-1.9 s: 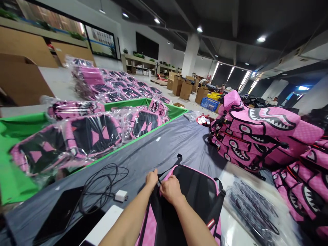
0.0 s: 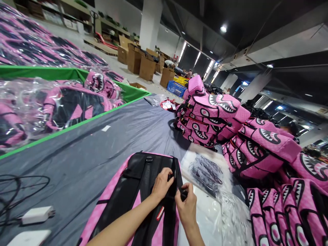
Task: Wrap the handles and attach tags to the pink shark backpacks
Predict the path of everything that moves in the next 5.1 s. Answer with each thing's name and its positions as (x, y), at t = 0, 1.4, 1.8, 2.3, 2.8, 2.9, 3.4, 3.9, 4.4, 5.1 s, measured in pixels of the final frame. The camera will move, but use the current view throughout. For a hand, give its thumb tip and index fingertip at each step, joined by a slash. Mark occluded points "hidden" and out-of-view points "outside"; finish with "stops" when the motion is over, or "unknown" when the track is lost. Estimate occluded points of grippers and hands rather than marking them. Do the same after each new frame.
pink shark backpack with black straps: (138, 208) (137, 219) (144, 203) (139, 216) (142, 200) (136, 200) (140, 203) (139, 200) (137, 198) (139, 210)
left hand: (172, 178)/(177, 173) (135, 208)/(131, 218) (145, 151)/(142, 153) (143, 176)/(144, 168) (148, 170)/(146, 164) (152, 185)/(150, 170) (151, 189)/(151, 174) (153, 188)/(153, 174) (153, 189)/(155, 176) (151, 178)/(155, 170)
right hand: (177, 192)/(179, 191) (157, 167)/(163, 156) (161, 167)/(163, 159) (161, 182)/(160, 170) (155, 170)/(158, 165) (154, 169)/(157, 165) (169, 165)/(168, 160) (141, 162)/(140, 156) (129, 160)/(131, 158) (140, 220)/(146, 201)

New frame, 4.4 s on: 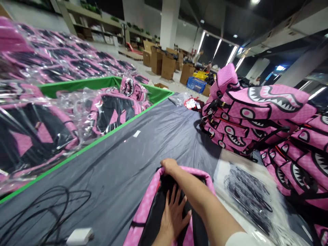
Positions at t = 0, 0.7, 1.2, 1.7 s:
pink shark backpack with black straps: (172, 219) (177, 240) (177, 238) (173, 236)
left hand: (187, 209)/(189, 192) (186, 197)/(188, 186) outside outside/(178, 235)
right hand: (162, 170)/(163, 166) outside/(183, 227) (190, 236)/(183, 221) outside

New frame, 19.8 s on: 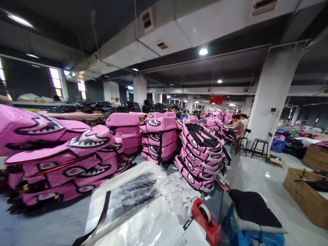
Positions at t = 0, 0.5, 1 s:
pink shark backpack with black straps: hidden (50, 241) outside

